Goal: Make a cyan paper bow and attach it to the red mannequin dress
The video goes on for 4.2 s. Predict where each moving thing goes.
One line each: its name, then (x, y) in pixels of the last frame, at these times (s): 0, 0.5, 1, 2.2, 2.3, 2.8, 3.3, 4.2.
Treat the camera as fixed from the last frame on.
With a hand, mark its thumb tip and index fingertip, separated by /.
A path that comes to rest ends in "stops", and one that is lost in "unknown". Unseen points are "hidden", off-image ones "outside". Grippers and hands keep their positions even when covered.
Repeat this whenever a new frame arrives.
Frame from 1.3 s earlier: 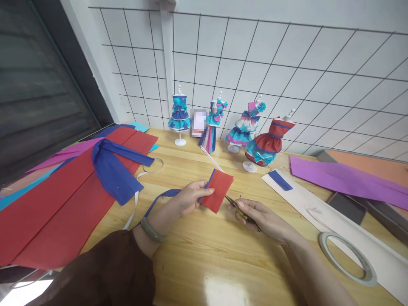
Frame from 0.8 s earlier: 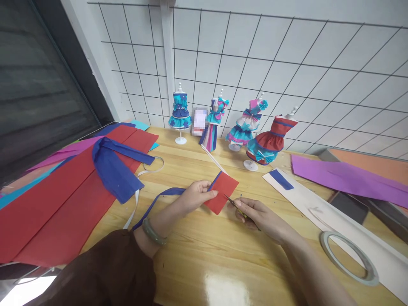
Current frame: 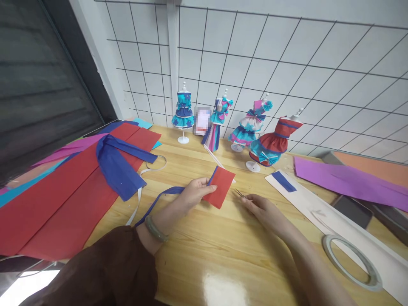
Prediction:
red paper piece with blue trim: (219, 187) (225, 193) (232, 223) (232, 208) (234, 202) (229, 198) (226, 187) (227, 190)
left hand: (221, 187)/(222, 184) (225, 194)/(226, 192) (229, 222)/(224, 225) (226, 194)/(226, 196) (221, 186)/(220, 189) (221, 190)/(229, 202) (226, 194)/(226, 188) (227, 197)/(229, 194)
right hand: (242, 199)/(241, 205) (245, 195)/(242, 192) (234, 210)/(234, 214) (238, 200)/(236, 204) (242, 197)/(239, 201) (243, 211)/(230, 204) (246, 190)/(237, 187) (238, 197)/(238, 200)

